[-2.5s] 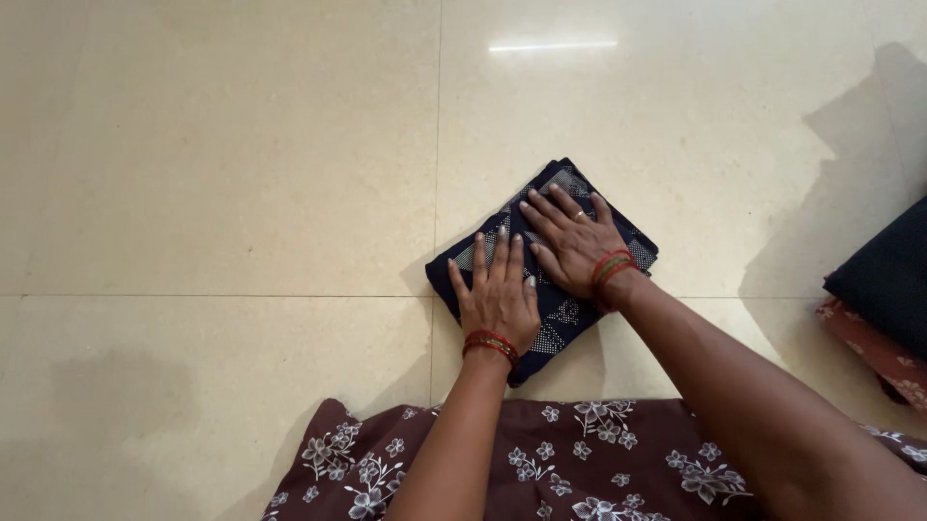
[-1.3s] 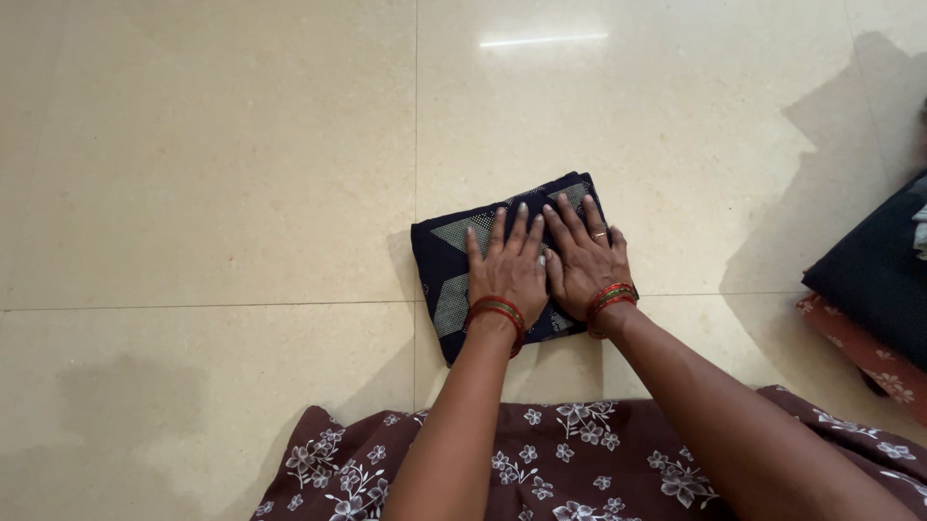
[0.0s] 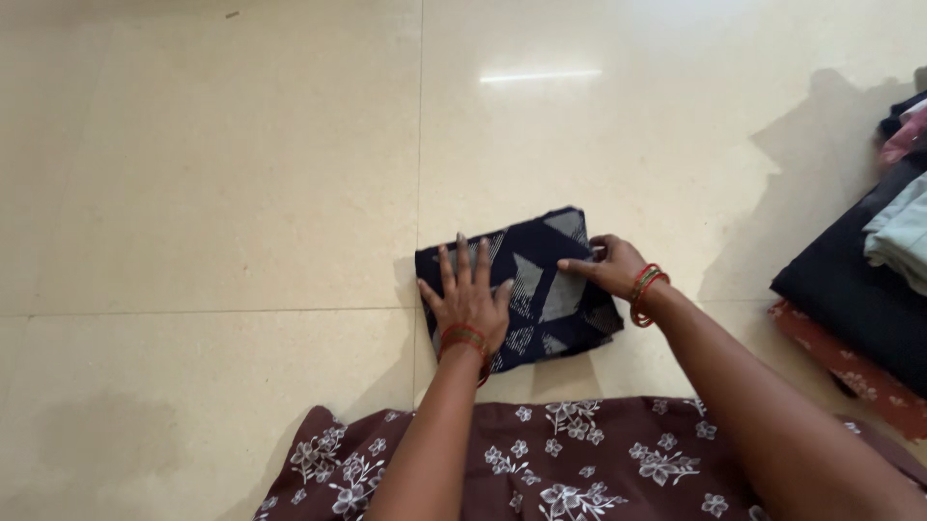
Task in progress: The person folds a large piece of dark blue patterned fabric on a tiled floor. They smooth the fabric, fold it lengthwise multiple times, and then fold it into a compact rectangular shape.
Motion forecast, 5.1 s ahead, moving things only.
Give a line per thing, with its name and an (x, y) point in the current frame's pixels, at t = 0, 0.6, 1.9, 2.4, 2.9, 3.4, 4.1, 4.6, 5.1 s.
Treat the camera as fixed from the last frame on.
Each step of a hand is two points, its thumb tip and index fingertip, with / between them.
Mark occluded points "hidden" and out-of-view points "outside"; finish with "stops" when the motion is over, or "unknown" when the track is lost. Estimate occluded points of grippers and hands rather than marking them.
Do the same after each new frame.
dark blue patterned fabric: (519, 289) (532, 292) (547, 279) (500, 286) (456, 283) (525, 275) (529, 267) (521, 267) (514, 266)
left hand: (509, 281)/(480, 239) (458, 281)/(404, 273) (568, 346)/(522, 266) (410, 285)/(429, 306) (340, 310)/(297, 342) (514, 305)/(499, 268) (456, 317)/(456, 296) (363, 249)/(351, 239) (490, 263)/(460, 223)
right hand: (562, 265)/(597, 243) (572, 239)/(568, 261) (603, 255)/(621, 221) (587, 253)/(617, 241) (594, 279)/(629, 229) (562, 263)/(578, 207) (534, 277)/(553, 223) (530, 276)/(549, 222) (528, 276)/(545, 221)

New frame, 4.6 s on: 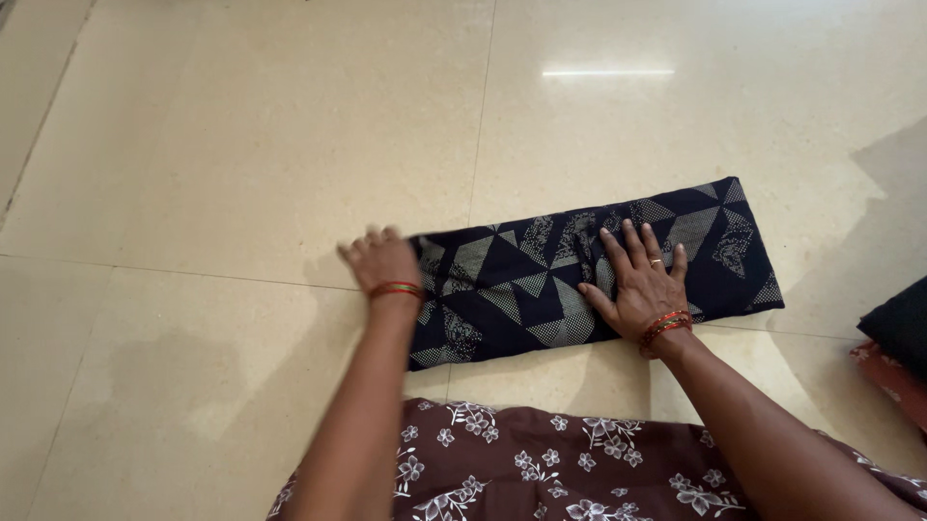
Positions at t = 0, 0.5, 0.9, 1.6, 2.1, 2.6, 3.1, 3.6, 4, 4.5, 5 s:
dark blue patterned fabric: (574, 276) (566, 275) (568, 280) (558, 273) (537, 267) (538, 267) (532, 263) (569, 245) (627, 243) (539, 265) (515, 282)
left hand: (410, 249)/(399, 238) (540, 270)/(511, 226) (420, 264)/(387, 235) (463, 268)/(421, 234) (569, 272)/(568, 228) (559, 271)/(559, 236) (552, 268)/(553, 235) (609, 284)/(598, 237) (642, 296)/(635, 256) (443, 232)/(472, 248) (459, 284)/(446, 286)
right hand: (582, 286)/(607, 230) (580, 286)/(603, 228) (576, 289)/(598, 233) (574, 279)/(592, 226) (571, 268)/(577, 220) (596, 261)/(612, 214) (669, 235)/(720, 222) (718, 212)/(779, 171) (752, 192)/(813, 126) (513, 291)/(519, 220) (519, 297)/(519, 242)

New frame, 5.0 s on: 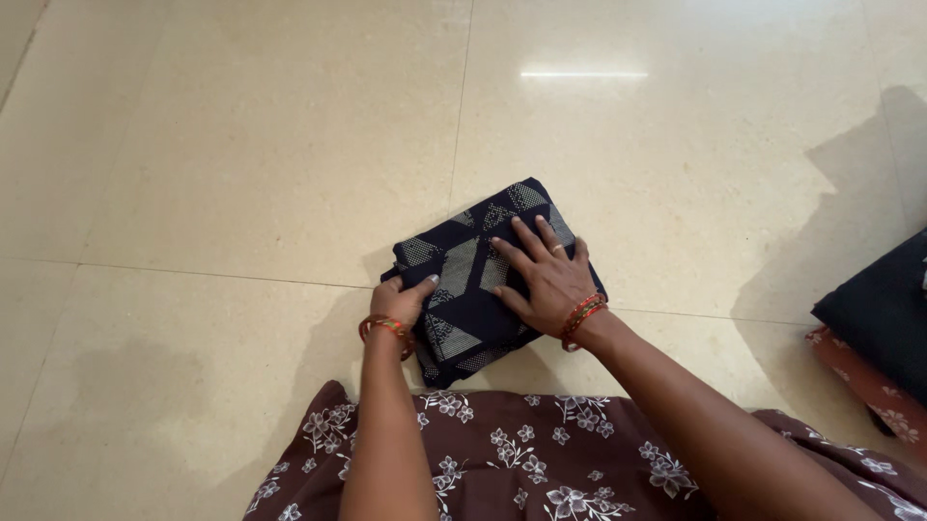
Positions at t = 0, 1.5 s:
dark blue patterned fabric: (492, 278) (505, 261)
left hand: (437, 279)/(423, 281) (519, 263)/(499, 222)
right hand: (495, 292)/(496, 238) (517, 216)/(531, 175)

